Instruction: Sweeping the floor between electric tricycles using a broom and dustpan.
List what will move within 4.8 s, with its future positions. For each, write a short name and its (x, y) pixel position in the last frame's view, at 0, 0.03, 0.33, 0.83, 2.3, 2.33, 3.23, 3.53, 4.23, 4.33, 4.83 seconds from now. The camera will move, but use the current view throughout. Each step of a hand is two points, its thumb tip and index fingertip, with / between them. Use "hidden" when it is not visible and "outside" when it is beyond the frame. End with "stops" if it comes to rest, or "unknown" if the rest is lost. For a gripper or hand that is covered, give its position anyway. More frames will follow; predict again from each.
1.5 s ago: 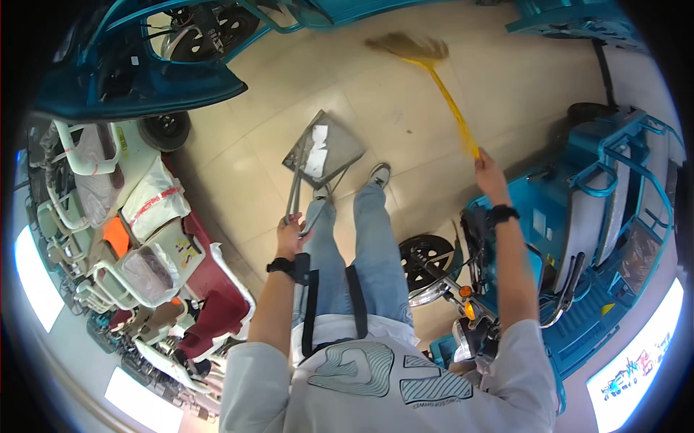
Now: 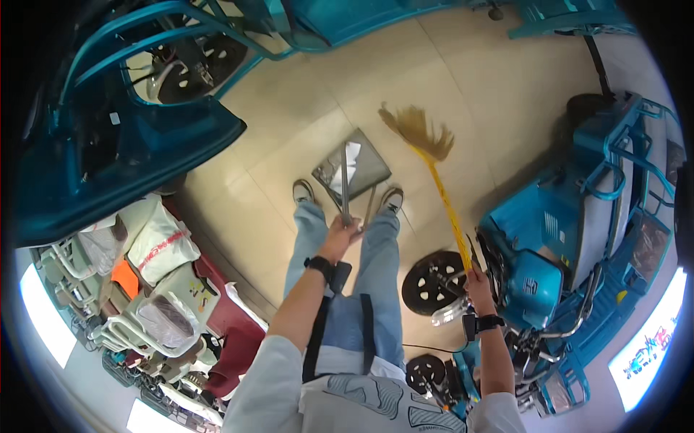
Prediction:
yellow-handled straw broom: (437, 180) (438, 184) (457, 187) (394, 207) (454, 168) (453, 169) (385, 203) (348, 234) (390, 241) (366, 244) (197, 238)
gray long-handled dustpan: (350, 169) (350, 169) (340, 167) (345, 166) (344, 185) (346, 185) (311, 214) (304, 211) (254, 275) stops
left hand: (358, 220)/(356, 216) (358, 221)/(357, 217) (363, 209)/(360, 207) (376, 202)/(373, 201) (308, 284)/(302, 272) (310, 286)/(303, 273) (331, 228)/(330, 226) (334, 222)/(333, 219) (274, 255)/(276, 243) (247, 269)/(249, 258) (222, 259)/(233, 251)
right hand: (475, 269)/(475, 260) (476, 275)/(473, 268) (480, 289)/(476, 281) (456, 313)/(449, 306) (482, 246)/(479, 236) (480, 249)/(478, 238) (421, 287)/(420, 278) (438, 308)/(433, 311) (435, 288)/(432, 296) (413, 272)/(410, 281) (239, 253)/(242, 257)

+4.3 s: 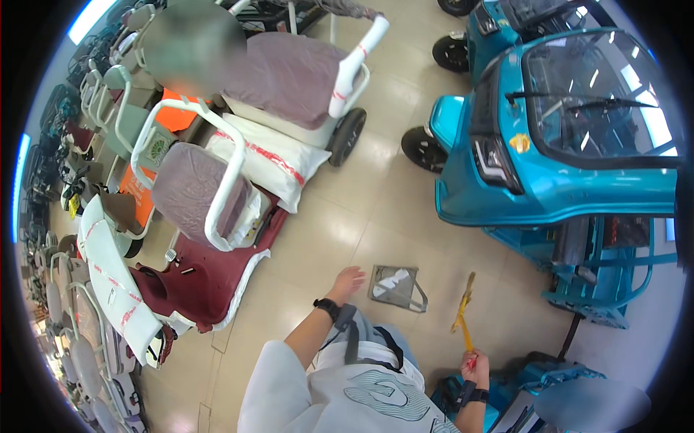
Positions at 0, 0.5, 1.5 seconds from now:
yellow-handled straw broom: (463, 322) (405, 230) (387, 97)
left hand: (358, 273)/(361, 269) (391, 255)/(392, 258) (394, 115)/(397, 122)
right hand: (474, 347)/(472, 350) (437, 269)/(432, 272) (415, 107)/(415, 116)

